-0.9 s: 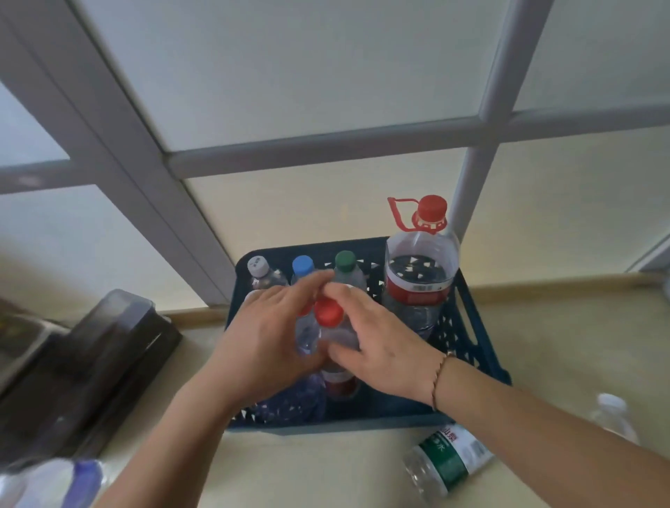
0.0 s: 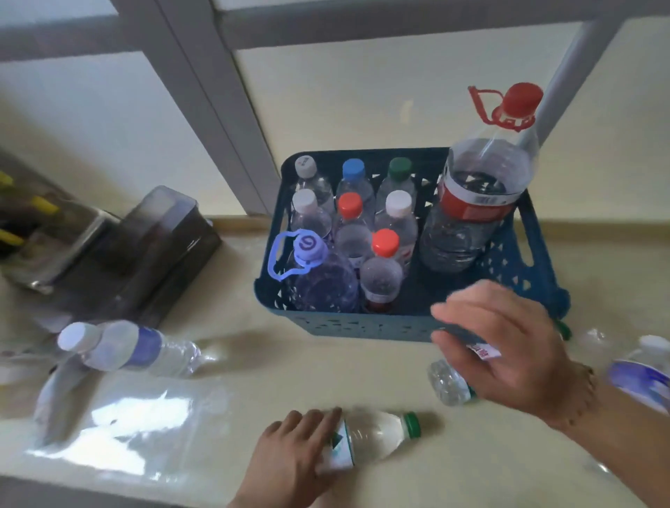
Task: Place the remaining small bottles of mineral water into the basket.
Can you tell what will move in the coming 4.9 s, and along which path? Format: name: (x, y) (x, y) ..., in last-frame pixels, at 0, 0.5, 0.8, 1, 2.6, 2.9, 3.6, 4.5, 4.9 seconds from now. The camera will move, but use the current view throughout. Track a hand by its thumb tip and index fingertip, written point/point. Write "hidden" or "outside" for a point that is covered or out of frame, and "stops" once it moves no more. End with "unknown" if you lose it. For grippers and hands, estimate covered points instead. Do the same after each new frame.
green-capped bottle with green and white label: (361, 438) (372, 431) (546, 269) (504, 175) (444, 256) stops
green-capped bottle with green and white label: (484, 359) (484, 359) (484, 359) (484, 359) (510, 365) (517, 366) (640, 162) (504, 254) (519, 254)
white-capped bottle with blue label: (641, 385) (641, 385) (641, 385) (641, 385) (641, 385) (641, 385) (641, 385) (641, 385) (661, 399)
left hand: (337, 501)/(340, 419) (370, 456)/(349, 403) (519, 359)/(461, 228) (438, 191)/(432, 170) (492, 412)/(489, 359) (508, 427)/(510, 361) (602, 240)/(575, 133) (568, 231)/(573, 211) outside/(653, 363)
right hand: (433, 319)/(435, 295) (365, 441)/(354, 379) unknown

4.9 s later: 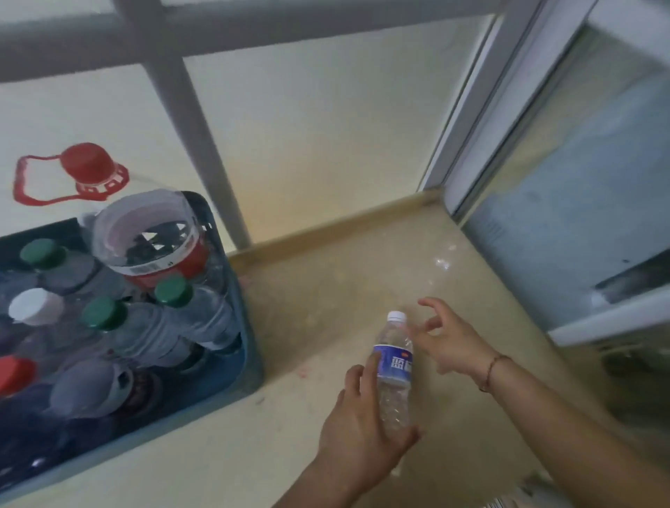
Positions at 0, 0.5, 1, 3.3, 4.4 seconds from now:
white-capped bottle with blue label: (393, 375) (402, 351) outside hidden hidden
white-capped bottle with blue label: outside outside outside hidden (136, 374)
left hand: (426, 430)/(379, 347) (412, 423)/(390, 333) outside unknown
right hand: (398, 324)/(413, 303) (395, 348)/(421, 286) outside unknown

